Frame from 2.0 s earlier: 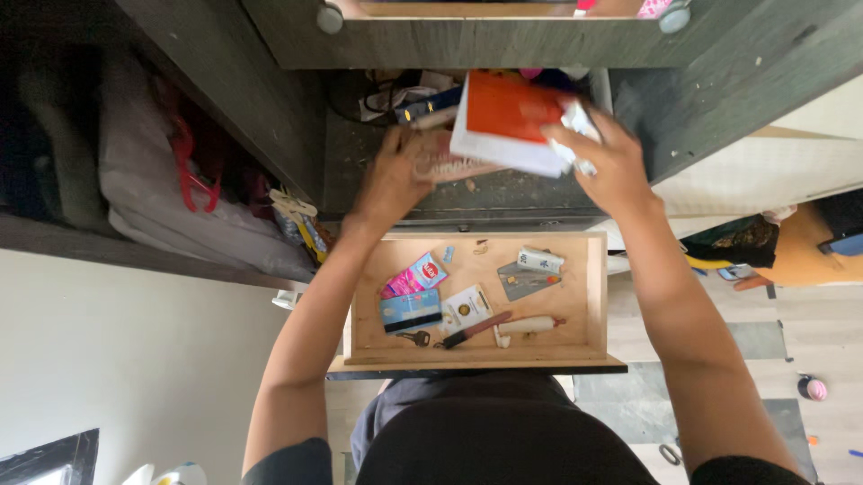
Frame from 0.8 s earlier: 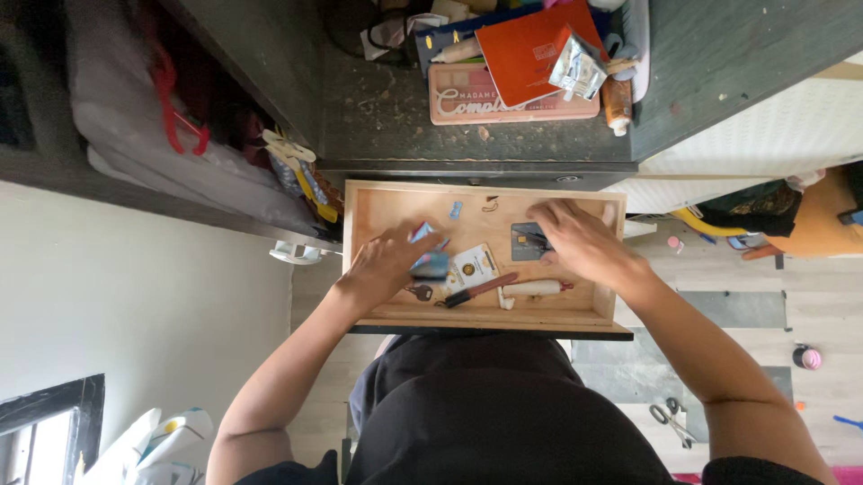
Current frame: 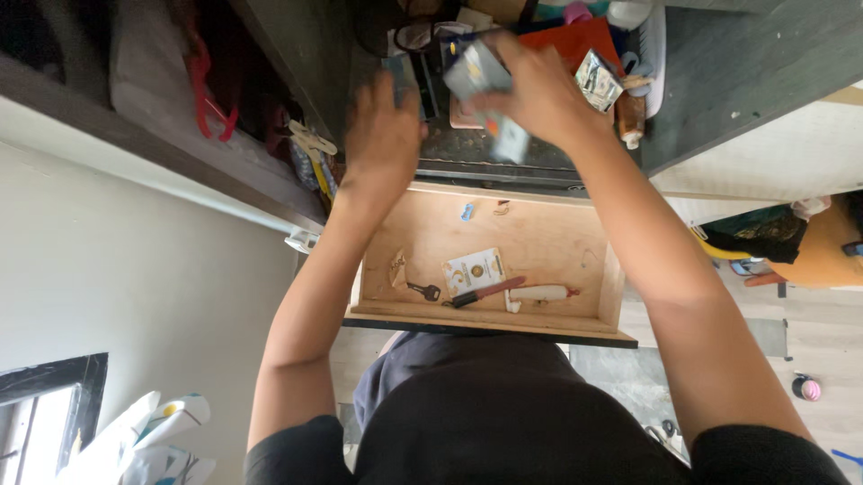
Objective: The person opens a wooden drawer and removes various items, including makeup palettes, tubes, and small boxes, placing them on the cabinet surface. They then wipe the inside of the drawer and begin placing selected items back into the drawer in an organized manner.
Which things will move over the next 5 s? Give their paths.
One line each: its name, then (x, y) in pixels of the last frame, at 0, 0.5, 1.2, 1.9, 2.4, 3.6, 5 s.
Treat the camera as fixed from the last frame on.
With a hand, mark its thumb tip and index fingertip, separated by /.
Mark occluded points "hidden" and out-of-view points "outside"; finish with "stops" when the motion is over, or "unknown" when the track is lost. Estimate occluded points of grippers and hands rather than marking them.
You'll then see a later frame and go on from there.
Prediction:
blue card with black stripe: (405, 81) (383, 73) stops
grey bank card: (476, 73) (386, 138) stops
small white-blue packet marked 20: (510, 139) (460, 141) stops
white card with gold emblem: (475, 271) (475, 271) (475, 271) (475, 271) (461, 268) (444, 63) (444, 63)
dark metal key: (425, 290) (425, 290) (425, 290) (422, 283) (395, 81) hidden hidden
pink cosmetic pencil with black cap: (487, 291) (487, 291) (487, 291) (487, 291) (462, 284) hidden hidden
cream cosmetic tube: (541, 292) (523, 289) (530, 288) (418, 64) (400, 100) stops
small white plastic piece: (512, 304) (512, 304) (512, 304) (512, 304) (512, 304) (523, 271) (545, 93)
left hand: (418, 133)/(409, 89) (406, 270)/(419, 261) (412, 141)/(426, 117) (421, 287)/(422, 273) (388, 97)/(393, 79) (453, 294)/(456, 292) (444, 251)/(462, 220)
right hand: (466, 109)/(478, 42) (534, 301)/(520, 270) (558, 287)/(540, 272) (443, 100)/(453, 86) (476, 290)/(466, 249) (526, 285)/(518, 273) (545, 118)/(556, 110)

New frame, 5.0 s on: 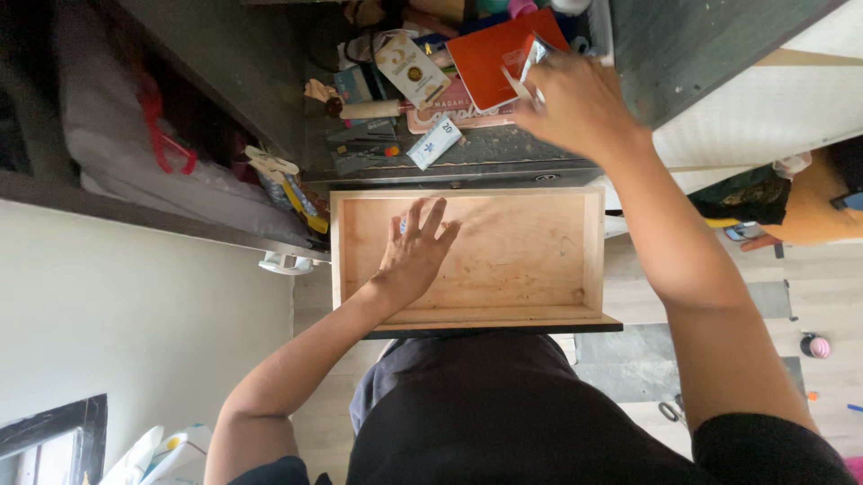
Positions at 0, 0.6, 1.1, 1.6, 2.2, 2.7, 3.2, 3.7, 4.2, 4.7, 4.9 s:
light wooden drawer with black front: (468, 259) (468, 259) (468, 259) (468, 259) (468, 259) (468, 259) (468, 259) (468, 259) (468, 259) (485, 257) (508, 252)
left hand: (438, 254)/(454, 221) (408, 249)/(417, 243) (362, 202)/(386, 170) (357, 287)/(364, 280) (360, 287)/(366, 288) (382, 130)/(370, 100) (503, 261)/(519, 251) (568, 278)/(582, 262) (507, 220)/(528, 202) (369, 250)/(332, 224) (384, 266)/(372, 240)
right hand: (526, 112)/(536, 102) (441, 95)/(427, 72) (452, 235)/(428, 218) (403, 263)/(395, 259) (378, 165)/(372, 150) (593, 265)/(596, 269) (606, 231)/(611, 233) (616, 134)/(612, 121) (591, 241)/(591, 212) (599, 251)/(592, 218) (619, 237)/(624, 211)

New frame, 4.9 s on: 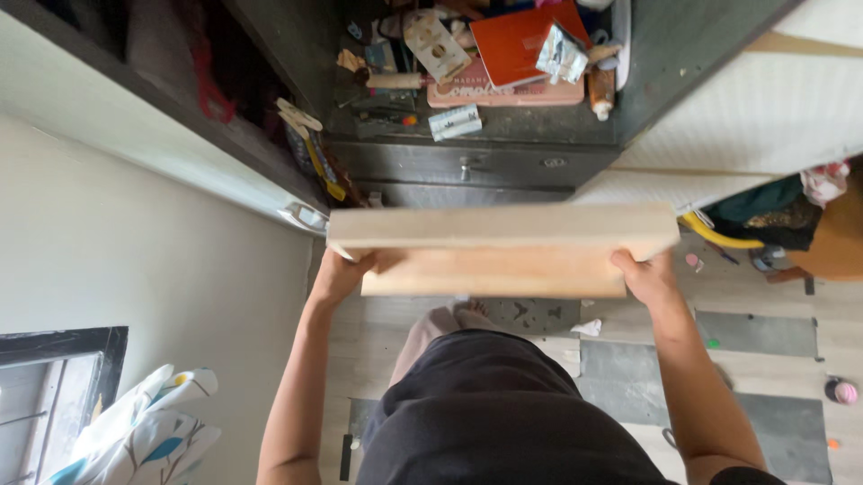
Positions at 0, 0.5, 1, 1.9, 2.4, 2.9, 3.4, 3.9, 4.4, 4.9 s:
light wooden drawer with black front: (499, 251) (522, 263) (534, 249) (465, 269) (466, 272) (454, 277) (463, 272) (470, 254) (475, 244) (479, 245)
pink Complete eyeshadow palette: (506, 86) (506, 86) (506, 86) (506, 86) (506, 86) (506, 86) (506, 86) (489, 63) (497, 75) (482, 68)
left hand: (379, 256)/(369, 230) (371, 268)/(357, 233) (392, 239)/(384, 212) (354, 292)/(351, 231) (352, 284)/(351, 225) (352, 285)/(357, 234) (361, 271)/(365, 226) (367, 252)/(374, 199) stops
right hand: (611, 246)/(618, 221) (633, 253)/(651, 239) (639, 237)/(644, 228) (594, 247)/(574, 235) (608, 235)/(600, 223) (487, 169)/(486, 176) (532, 103)/(545, 116) (495, 99)/(490, 38) (505, 97)/(512, 45) (501, 114)/(509, 43)

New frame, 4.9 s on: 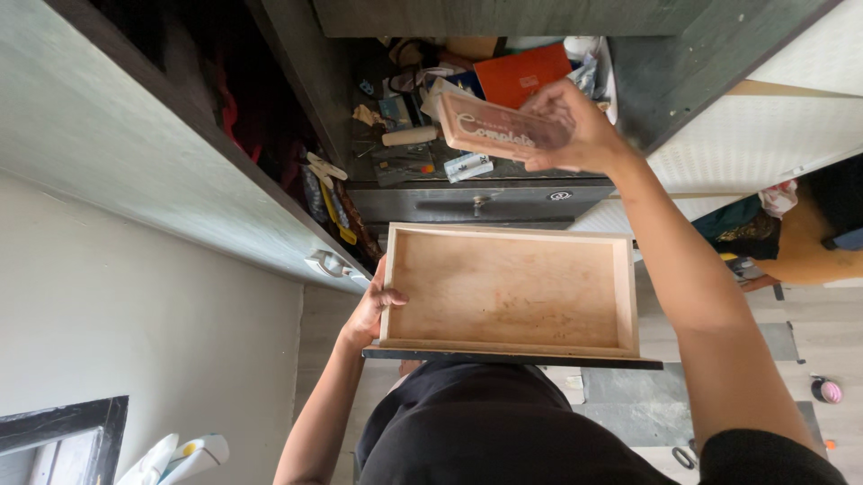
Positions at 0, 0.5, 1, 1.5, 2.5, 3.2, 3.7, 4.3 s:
light wooden drawer with black front: (510, 292) (515, 294) (516, 294) (507, 296) (523, 307) (523, 309) (529, 307) (522, 307)
pink Complete eyeshadow palette: (508, 131) (483, 262) (464, 258) (460, 261) (469, 269) stops
orange booklet: (522, 74) (522, 74) (522, 74) (527, 67) (539, 297) (480, 319) (450, 329) (447, 330)
left hand: (400, 303)/(401, 247) (406, 303)/(406, 248) (403, 311)/(404, 248) (397, 313)/(401, 250) (405, 322)/(405, 260) (407, 294)/(411, 260) (419, 300)/(418, 257) (406, 329)/(416, 260)
right hand: (529, 170)/(532, 107) (489, 289)/(487, 252) (465, 285)/(460, 254) (540, 102)/(527, 82) (605, 285)/(609, 264) (507, 294)/(510, 292) (469, 307)/(460, 287) (493, 316)/(454, 296)

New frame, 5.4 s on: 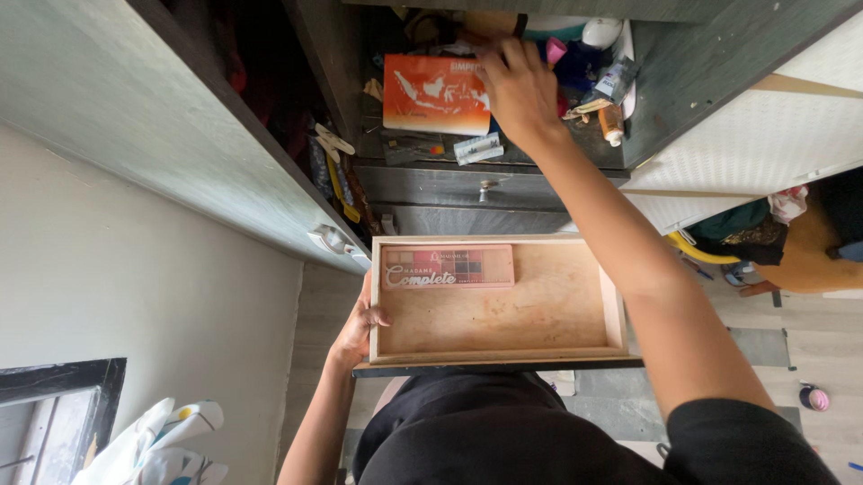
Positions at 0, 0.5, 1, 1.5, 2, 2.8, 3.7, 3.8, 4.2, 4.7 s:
light wooden drawer with black front: (496, 302) (499, 275) (496, 284) (502, 304) (493, 313) (520, 373) (510, 371) (509, 371) (516, 378) (519, 383)
pink Complete eyeshadow palette: (449, 267) (455, 245) (461, 252) (459, 274) (452, 282) (479, 333) (470, 330) (467, 330) (471, 339) (475, 341)
orange booklet: (436, 94) (442, 165) (411, 192) (426, 76) (426, 76) (426, 76) hidden hidden hidden hidden
small white-blue packet marked 20: (479, 148) (478, 142) (478, 136) (478, 129) hidden hidden hidden hidden hidden hidden
dark grey drawer with metal knob: (484, 187) (484, 187) (484, 187) (484, 187) (483, 190) (511, 287) (501, 288) stops
white and blue tube with orange cap: hidden hidden hidden hidden hidden (578, 229) (567, 243) (566, 238) (547, 318) (456, 417)
left hand: (384, 324)/(388, 260) (398, 296)/(399, 238) (400, 304)/(397, 241) (394, 326)/(397, 264) (385, 334)/(392, 273) (403, 380)/(417, 311) (397, 378)/(405, 314) (394, 379)/(403, 314) (398, 388)/(404, 323) (397, 395)/(410, 323)
right hand: (484, 75)/(486, 63) (483, 201)/(493, 166) (441, 187)/(455, 176) (473, 127)/(476, 113) (500, 197)/(509, 167) (535, 288)/(542, 274) (556, 216)/(569, 202) (560, 208)/(568, 194) (553, 278)/(548, 247) (433, 405)/(419, 380)

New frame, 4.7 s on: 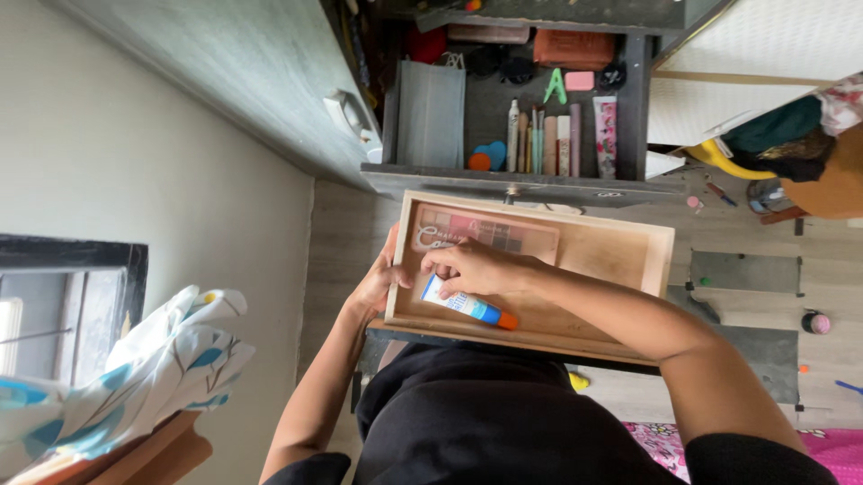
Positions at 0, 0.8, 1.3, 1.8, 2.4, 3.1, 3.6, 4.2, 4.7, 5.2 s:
pink Complete eyeshadow palette: (487, 236) (485, 232) (483, 235) (483, 239) (466, 240) (491, 226) (492, 226) (493, 228) (496, 227) (490, 232)
white and blue tube with orange cap: (467, 303) (606, 136) (608, 149) stops
metallic purple mascara tube: (576, 139) (576, 139) (583, 143) (624, 147) (457, 306) (470, 306) (472, 306) (473, 307) (474, 307) (468, 312)
pale pink lip gloss tubes: (557, 145) (557, 145) (557, 145) (557, 145) (557, 145) (557, 145) (557, 145) (574, 148) (570, 140) (579, 112)
left hand: (404, 286)/(418, 217) (407, 282)/(416, 214) (404, 286)/(411, 215) (413, 265)/(410, 221) (404, 262)/(409, 216) (415, 274)/(423, 207) (417, 276)/(423, 208) (417, 277)/(426, 208) (418, 276)/(428, 206) (412, 284)/(421, 211)
right hand: (441, 295)/(427, 272) (600, 108)/(602, 93) (573, 107)/(583, 100) (658, 126)/(654, 105) (495, 268)/(511, 267) (601, 127)/(610, 135) (556, 133)/(575, 108) (559, 135)/(586, 115) (552, 152)/(570, 103) (563, 128)/(565, 67)

